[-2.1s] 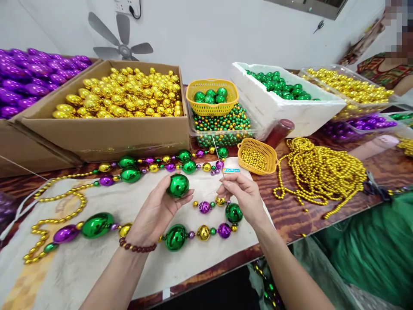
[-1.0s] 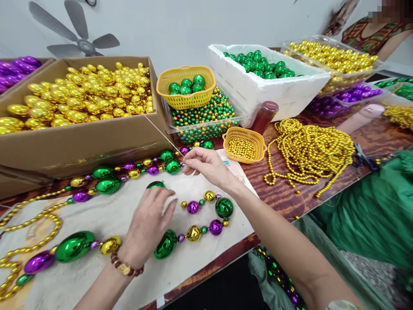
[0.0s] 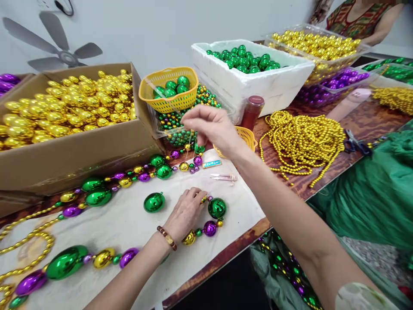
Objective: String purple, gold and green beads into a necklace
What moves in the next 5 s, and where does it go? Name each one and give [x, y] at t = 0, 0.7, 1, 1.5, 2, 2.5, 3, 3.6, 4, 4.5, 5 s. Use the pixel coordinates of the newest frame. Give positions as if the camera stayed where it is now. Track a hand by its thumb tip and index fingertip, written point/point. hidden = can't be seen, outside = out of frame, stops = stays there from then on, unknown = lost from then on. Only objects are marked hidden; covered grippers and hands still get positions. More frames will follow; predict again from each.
long beading needle: [165, 99] [195, 86] [195, 168] [198, 178] [200, 187] [202, 187] [199, 188] [195, 193] [165, 181] [127, 189] [197, 185]
medium gold bead: [203, 199] [202, 199] [202, 198] [195, 194] [191, 195] [185, 196] [179, 197] [177, 201] [169, 196] [169, 196] hidden
medium purple bead: hidden hidden hidden [190, 212] [184, 216] [177, 220] [184, 211] stops
partly strung bead necklace with thread: [158, 249] [149, 259] [158, 254] [157, 253] [157, 252] [158, 250] [158, 250] [157, 253] [160, 250] [162, 250] [147, 259]
left hand: [204, 203]/[211, 196] [202, 205]/[208, 195] [203, 204]/[208, 195] [195, 200]/[202, 189] [187, 201]/[194, 199] [185, 190]/[186, 194] [190, 178]/[187, 182] [185, 191]/[183, 196] [166, 176]/[166, 179] [141, 179]/[140, 185] [205, 176]/[201, 184]
right hand: [186, 121]/[185, 122] [203, 72]/[196, 75] [205, 176]/[204, 180] [205, 194]/[197, 189] [217, 186]/[212, 187] [221, 186]/[219, 188] [219, 187]/[214, 185] [222, 173]/[221, 177] [231, 178]/[230, 181] [233, 182]/[231, 181] [213, 178]/[210, 179]

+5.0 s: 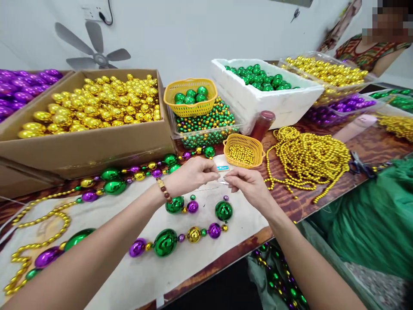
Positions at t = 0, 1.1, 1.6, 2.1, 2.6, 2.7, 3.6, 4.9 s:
long beading needle: [220, 180] hidden [223, 183] [223, 183] [228, 179] [228, 178] [229, 167] hidden
partly strung bead necklace with thread: [165, 242] [169, 241] [173, 239] [171, 239] [171, 238] [172, 238] [169, 241] [159, 240]
left hand: [221, 176]/[216, 183] [232, 176]/[230, 176] [206, 171]/[202, 176] [204, 185]/[204, 188] [210, 185]/[212, 187] [211, 184]/[212, 187] [214, 171]/[214, 165] [219, 188]/[222, 179]
right hand: [227, 179]/[223, 180] [221, 187]/[219, 190] [249, 165]/[245, 166] [238, 179]/[236, 180] [240, 179]/[237, 181] [241, 174]/[238, 176] [230, 162]/[227, 167] [228, 181]/[223, 184]

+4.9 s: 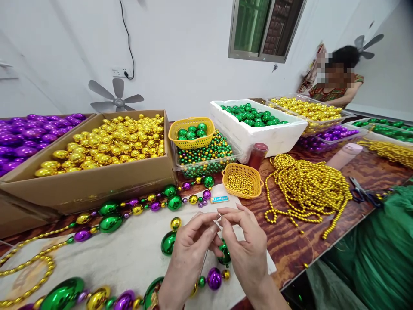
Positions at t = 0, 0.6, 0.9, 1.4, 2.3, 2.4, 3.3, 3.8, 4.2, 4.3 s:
long beading needle: [206, 249] [209, 234] [216, 219] [236, 184] [221, 193] [216, 196] [216, 194] [225, 207] [223, 213] [224, 209]
medium gold bead: [176, 224] [176, 224] [176, 224] [176, 224] [176, 224] [176, 224] [176, 224] [177, 223] [198, 202] [197, 198]
partly strung bead necklace with thread: [154, 293] [154, 293] [155, 295] [171, 298] [163, 299] [161, 300] [163, 295] stops
left hand: [218, 227]/[221, 215] [218, 228]/[225, 218] [216, 224]/[227, 220] [221, 183]/[228, 179] [205, 187]/[209, 183] [202, 192]/[206, 188] [173, 215]/[166, 223] [180, 216]/[174, 215] [195, 202]/[196, 196] [194, 199]/[195, 194]
right hand: [227, 219]/[222, 222] [225, 219]/[220, 219] [223, 214]/[220, 216] [266, 193]/[264, 195] [254, 227]/[253, 233] [255, 225]/[254, 231] [232, 209]/[228, 211] [236, 214]/[234, 217] [234, 224]/[231, 227] [233, 226]/[229, 230]

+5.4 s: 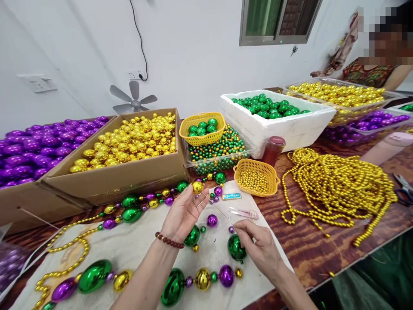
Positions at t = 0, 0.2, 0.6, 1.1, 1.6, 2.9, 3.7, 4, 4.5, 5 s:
long beading needle: [221, 212] [220, 211] [221, 209] [214, 188] [222, 187] [214, 204] [228, 183] [235, 176] [212, 198] [208, 202]
medium gold bead: [197, 187] [198, 186] [204, 191] [226, 203] [236, 204] [228, 215] [239, 201] [244, 200] [227, 215] [225, 220]
medium purple bead: [212, 221] [212, 221] [212, 221] [212, 221] [212, 221] [212, 221] [215, 218] [214, 207] [194, 191] [189, 189]
small green bead: [203, 229] [203, 229] [203, 229] [203, 229] hidden [196, 192] [231, 190] [238, 188] [217, 205] [216, 211]
left hand: [194, 188]/[196, 186] [196, 188]/[197, 185] [203, 192]/[204, 183] [217, 209]/[220, 198] [205, 227]/[208, 229] [194, 190]/[201, 186] [216, 222]/[216, 219] [217, 210]/[217, 203] [191, 190]/[194, 183] [185, 185]/[191, 181]
right hand: [239, 229]/[235, 234] [238, 229]/[235, 234] [237, 224]/[233, 230] [235, 213]/[232, 216] [243, 213]/[239, 216] [240, 224]/[234, 228] [243, 213]/[240, 216] [244, 214]/[242, 214] [236, 223]/[234, 227] [236, 228]/[235, 234]

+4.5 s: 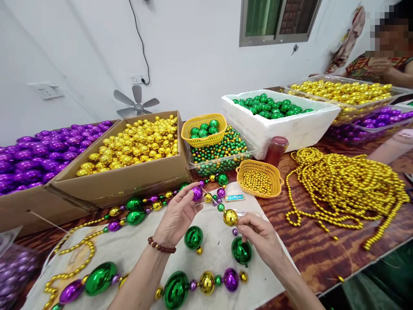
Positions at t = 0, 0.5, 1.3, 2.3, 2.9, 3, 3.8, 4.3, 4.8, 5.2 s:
long beading needle: [215, 201] [211, 204] [213, 198] [218, 178] [220, 180] [220, 178] [215, 179] [198, 194] [197, 197] [200, 200]
medium gold bead: [230, 218] [230, 223] [227, 213] [234, 206] [239, 208] [237, 207] [232, 207] [227, 218] [225, 219] [222, 219]
medium purple bead: [197, 194] [192, 191] [201, 189] [222, 188] [226, 191] [225, 189] [220, 188] [206, 202] [203, 204] [203, 205]
small green bead: [221, 208] [220, 213] [218, 203] [228, 196] [232, 199] [231, 198] [226, 197] [217, 209] [214, 210] [213, 212]
small gold bead: [199, 251] [199, 251] [199, 251] [199, 251] [199, 251] [204, 251] [202, 213] [189, 191] [188, 190] [196, 197]
left hand: [194, 192]/[197, 185] [188, 187]/[194, 183] [201, 190]/[201, 180] [193, 198]/[196, 191] [202, 248]/[215, 248] [201, 248]/[210, 255] [202, 217]/[206, 211] [187, 193]/[190, 190] [188, 194]/[190, 188] [194, 196]/[197, 192]
right hand: [240, 226]/[239, 230] [240, 230]/[239, 237] [236, 222]/[235, 228] [240, 212]/[240, 215] [244, 216]/[244, 218] [244, 216]/[243, 218] [240, 217]/[240, 219] [233, 224]/[233, 228] [230, 225]/[230, 229] [227, 226]/[228, 230]

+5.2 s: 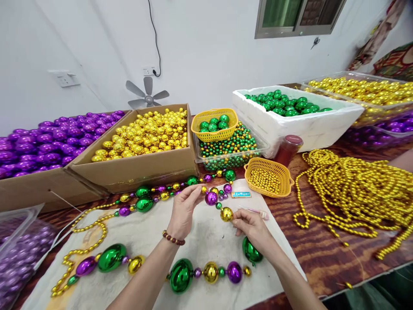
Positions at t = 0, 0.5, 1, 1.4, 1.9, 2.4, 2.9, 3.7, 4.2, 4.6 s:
large green oval bead: [180, 226] [180, 226] [180, 226] [180, 226] [180, 226] [180, 226] [180, 226] [178, 195] [175, 189] [175, 187]
long beading needle: [207, 193] [207, 195] [203, 198] [206, 175] [205, 125] [249, 107] [215, 167] [200, 205] [200, 217] [200, 219]
medium gold bead: [226, 214] [223, 218] [220, 233] [224, 228] [229, 232] [230, 236] [230, 236] hidden hidden hidden
medium purple bead: [211, 198] [215, 212] [213, 216] [212, 217] [220, 229] [215, 229] stops
small green bead: [219, 206] [215, 213] [210, 223] [216, 223] [218, 231] [220, 239] [220, 239] hidden hidden hidden
small gold bead: [204, 189] [212, 205] [215, 207] [216, 209] [215, 213] [214, 216] stops
left hand: [202, 188]/[206, 185] [207, 189]/[208, 190] [195, 187]/[196, 187] [207, 210]/[206, 196] [224, 215]/[229, 217] [215, 217]/[216, 220] [172, 212]/[172, 213] [173, 188]/[183, 185] [166, 181]/[176, 180] [166, 181]/[177, 178]
right hand: [233, 221]/[234, 225] [235, 217]/[230, 218] [214, 207]/[210, 211] [217, 176]/[216, 182] [218, 158]/[215, 163] [242, 146]/[239, 149] [225, 198]/[220, 193] [218, 231]/[213, 231] [218, 243]/[212, 243] [215, 242]/[209, 243]

